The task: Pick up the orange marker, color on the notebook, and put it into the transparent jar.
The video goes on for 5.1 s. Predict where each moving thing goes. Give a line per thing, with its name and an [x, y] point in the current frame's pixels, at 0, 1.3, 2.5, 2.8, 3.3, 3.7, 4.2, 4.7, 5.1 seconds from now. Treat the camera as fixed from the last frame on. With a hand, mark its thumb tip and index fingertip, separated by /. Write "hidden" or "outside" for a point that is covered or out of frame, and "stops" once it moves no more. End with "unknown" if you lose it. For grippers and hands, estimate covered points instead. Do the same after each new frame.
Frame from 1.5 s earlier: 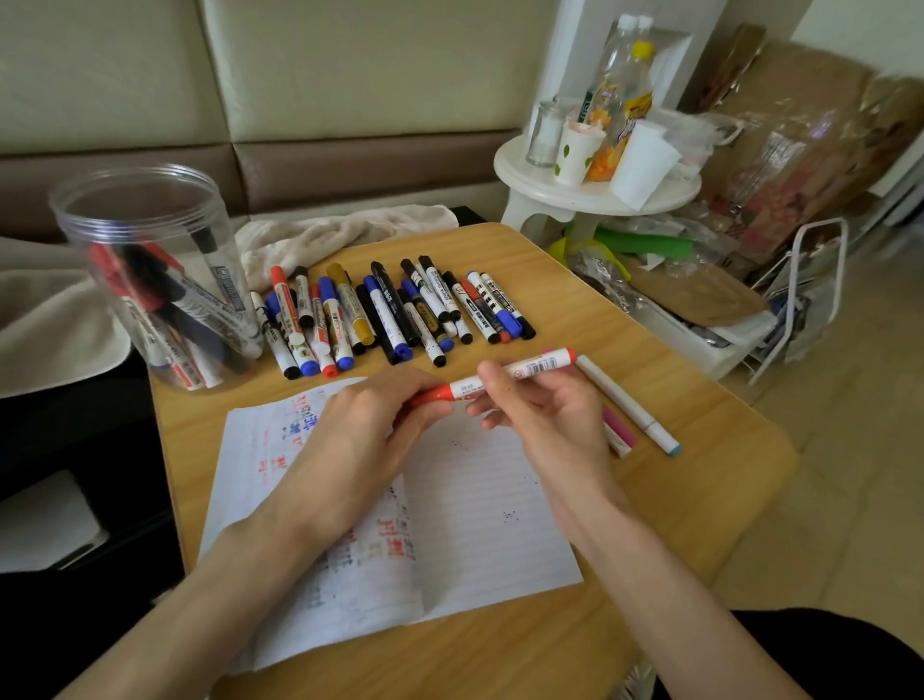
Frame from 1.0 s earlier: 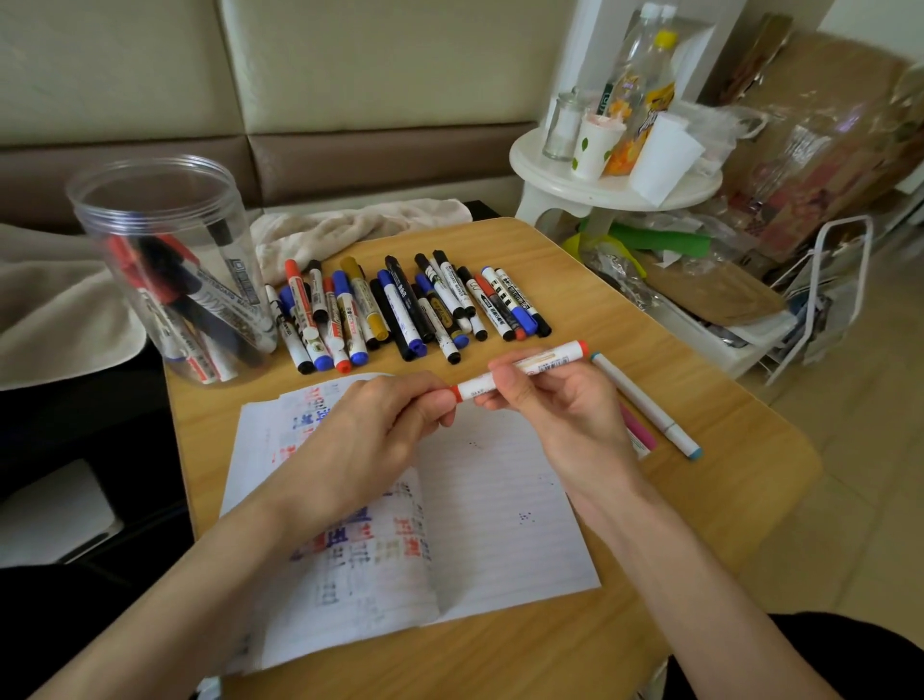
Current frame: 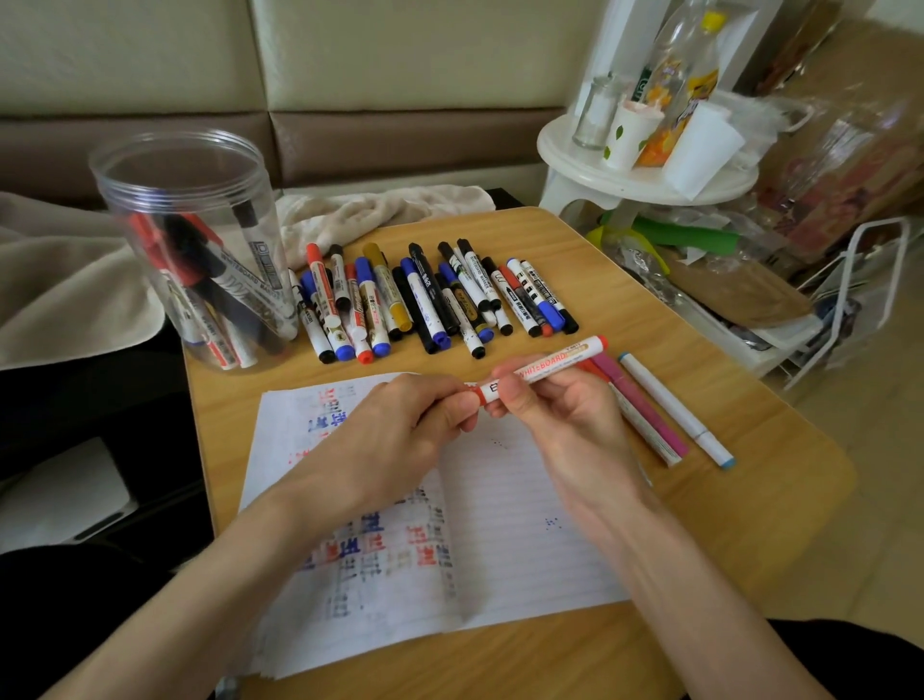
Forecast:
white marker with orange ends: [531, 372] [638, 333] [534, 364] [533, 364] [539, 365] [541, 363] [539, 362] [537, 365] [531, 368]
orange marker cap: [474, 393] [420, 381] [463, 460] [462, 459] [451, 453] stops
left hand: [474, 393]/[464, 437] [418, 378]/[417, 415] [474, 459]/[469, 455] [473, 454]/[469, 453] [467, 463]/[473, 435] stops
right hand: [503, 382]/[492, 377] [618, 325]/[601, 333] [493, 376]/[494, 376] [490, 377]/[493, 377] [494, 377]/[497, 379] [496, 377]/[500, 381] [489, 383]/[498, 383] [493, 376]/[496, 378] [488, 380]/[487, 382]

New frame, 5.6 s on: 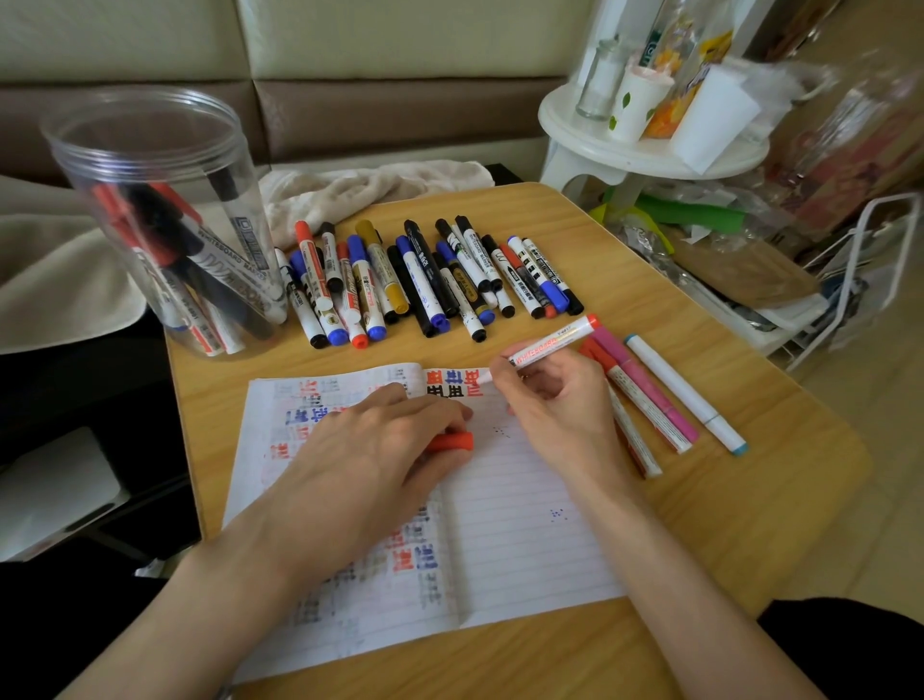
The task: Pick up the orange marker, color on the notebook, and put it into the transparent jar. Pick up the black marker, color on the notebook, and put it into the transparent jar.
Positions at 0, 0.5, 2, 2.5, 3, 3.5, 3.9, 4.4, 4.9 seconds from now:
white marker with orange ends: [541, 349] [548, 347] [509, 377] [486, 381] [450, 343] [229, 30] [93, 15] [230, 252] [247, 268]
orange marker cap: [450, 442] [452, 442] [432, 393] [413, 383] [388, 330] outside outside [206, 214] [221, 235]
left hand: [473, 450]/[476, 425] [473, 451]/[478, 424] [459, 405]/[463, 383] [424, 380]/[441, 371] [415, 348]/[421, 330] outside outside [187, 129]/[190, 194] [416, 294]/[438, 256]
right hand: [494, 362]/[497, 364] [502, 360]/[503, 361] [515, 363]/[500, 354] [506, 387]/[500, 368] [487, 383]/[491, 328] [403, 427]/[403, 372] [384, 412]/[389, 362] [383, 408]/[388, 361] [434, 368]/[441, 333]

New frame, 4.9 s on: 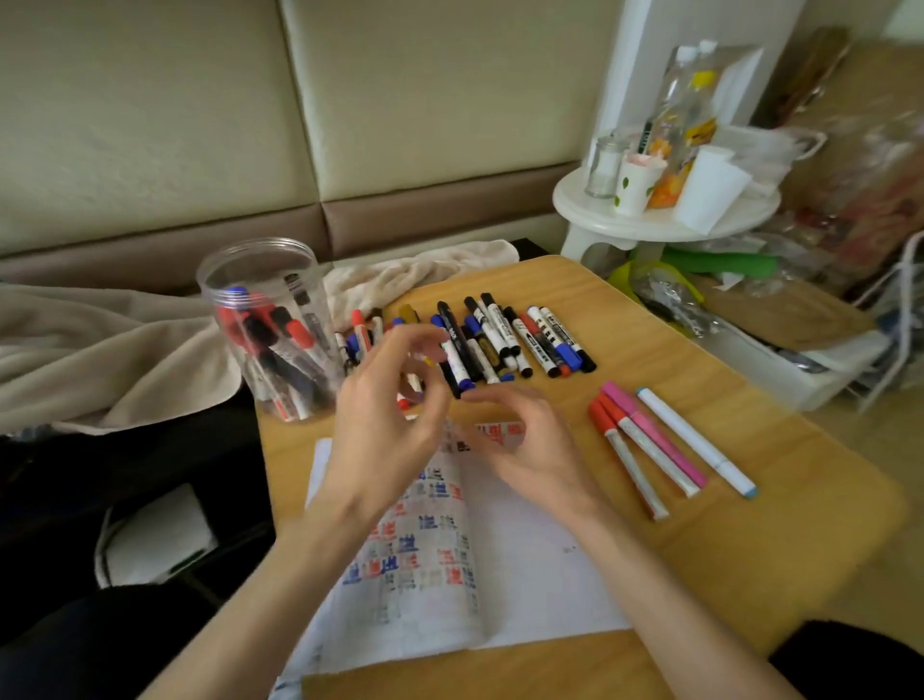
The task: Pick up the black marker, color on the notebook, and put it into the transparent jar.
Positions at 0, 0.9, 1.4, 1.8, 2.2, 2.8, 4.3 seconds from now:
white marker with black ends: [567, 338] [563, 336] [584, 341] [500, 355] [583, 409] [577, 399] [564, 405]
black marker cap: [585, 361] [582, 356] [608, 357] [517, 408] [514, 432] [478, 479] [478, 486]
left hand: [435, 370]/[449, 341] [487, 387]/[500, 365] [513, 402]/[525, 388] [529, 401]/[540, 427] [534, 435]/[533, 457] [495, 487]/[503, 478] [494, 495]/[499, 481]
right hand: [457, 425]/[464, 395] [581, 367]/[594, 357] [608, 361]/[619, 362] [526, 444]/[537, 421] [544, 407]/[542, 447] [534, 409]/[539, 426] [524, 422]/[530, 431]

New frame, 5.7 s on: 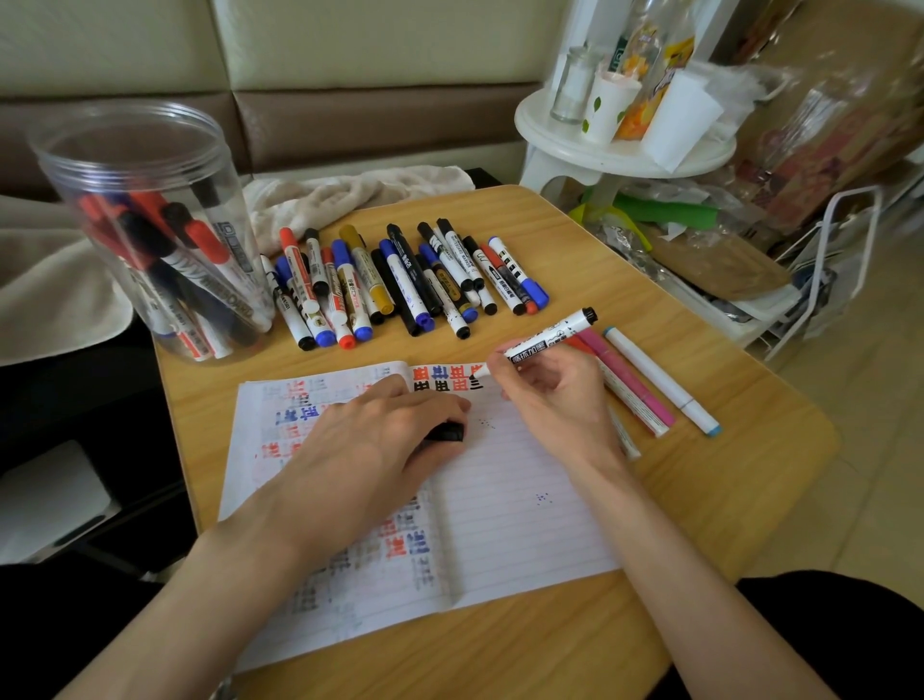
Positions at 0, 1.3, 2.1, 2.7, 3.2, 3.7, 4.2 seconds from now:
white marker with black ends: [539, 342] [545, 342] [550, 346] [501, 361] [487, 373] [422, 308] outside
black marker cap: [445, 432] [445, 431] [447, 398] [431, 377] [416, 374] [373, 266] outside
left hand: [465, 442]/[468, 425] [464, 440]/[467, 425] [473, 411]/[468, 382] [459, 387]/[457, 365] [435, 379]/[442, 359] [406, 282]/[404, 261] outside
right hand: [491, 356]/[497, 368] [498, 359]/[507, 373] [506, 368]/[502, 360] [532, 354]/[516, 347] [511, 382]/[502, 359] [478, 360]/[478, 320] [425, 354]/[422, 322]

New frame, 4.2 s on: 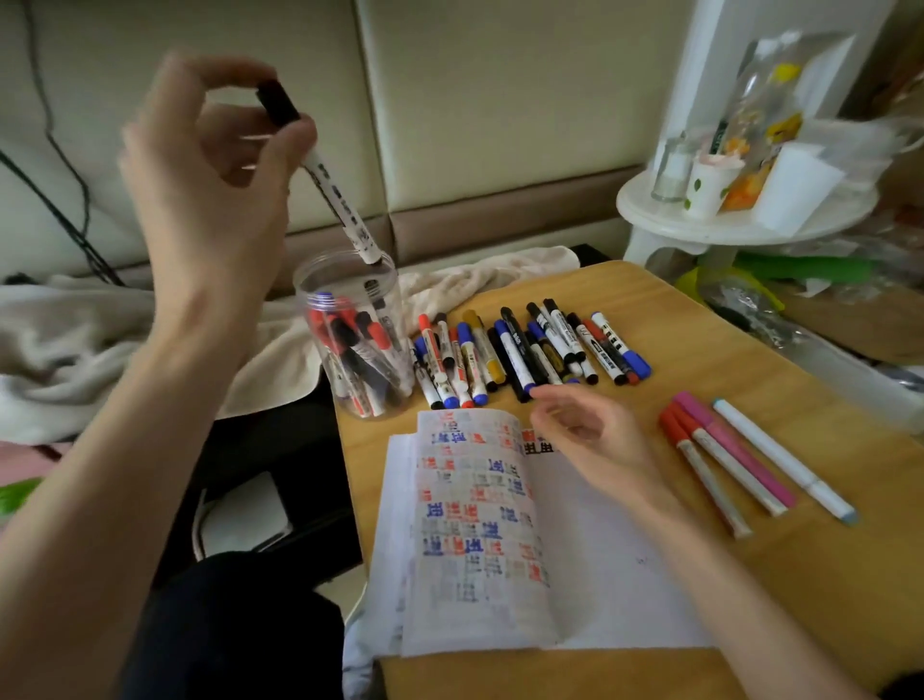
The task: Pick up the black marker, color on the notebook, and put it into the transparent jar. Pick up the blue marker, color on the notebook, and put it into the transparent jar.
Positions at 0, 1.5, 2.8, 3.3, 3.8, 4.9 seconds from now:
white marker with black ends: [326, 183] [398, 350] stops
black marker cap: [279, 104] [385, 328] stops
white and gold marker with blue ends: [621, 345] [621, 345] [573, 367] [647, 426] [646, 425] [654, 407]
blue marker cap: [638, 365] [638, 365] [585, 422] [584, 449] [592, 451] [579, 495]
left hand: [303, 117]/[263, 72] [573, 430]/[586, 401] [580, 405]/[588, 410] [604, 455]/[593, 475] [590, 452]/[594, 493] [595, 500]/[597, 494]
right hand: [532, 421]/[530, 393] [595, 396]/[597, 376] [597, 426]/[590, 419] [621, 417]/[614, 449] [623, 423]/[614, 433] [623, 398]/[626, 416]

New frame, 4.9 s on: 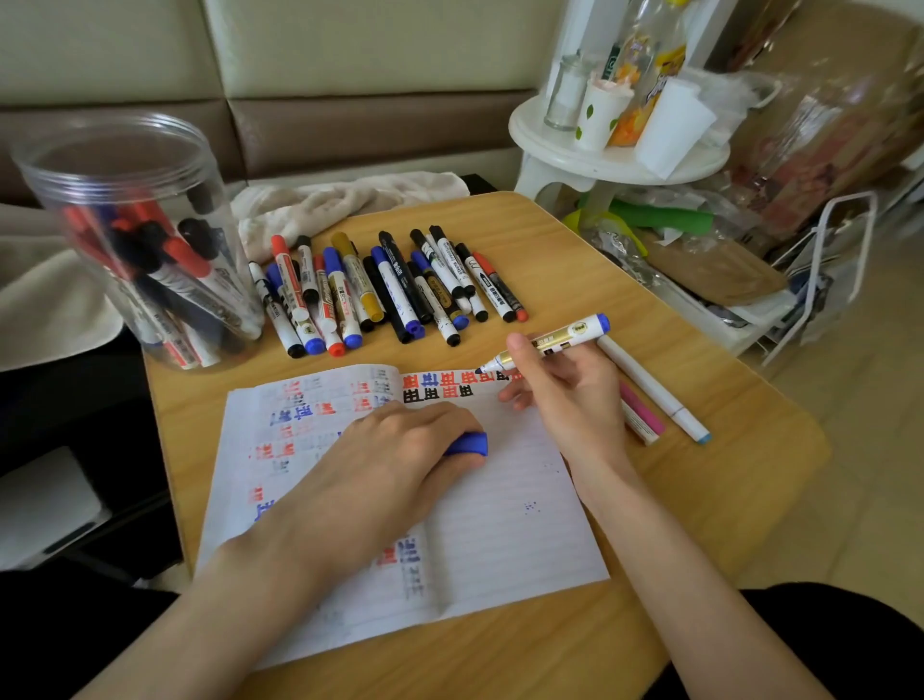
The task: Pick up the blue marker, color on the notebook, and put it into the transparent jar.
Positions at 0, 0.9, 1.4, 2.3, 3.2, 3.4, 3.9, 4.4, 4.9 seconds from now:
left hand: [485, 449]/[487, 442] [479, 462]/[482, 448] stops
right hand: [516, 334]/[518, 354] [506, 348]/[512, 368] [509, 347]/[514, 374] [502, 354]/[508, 380] [504, 348]/[507, 379] [504, 353]/[507, 383] [511, 349]/[512, 379] [516, 349]/[517, 370] [518, 358]/[519, 383]

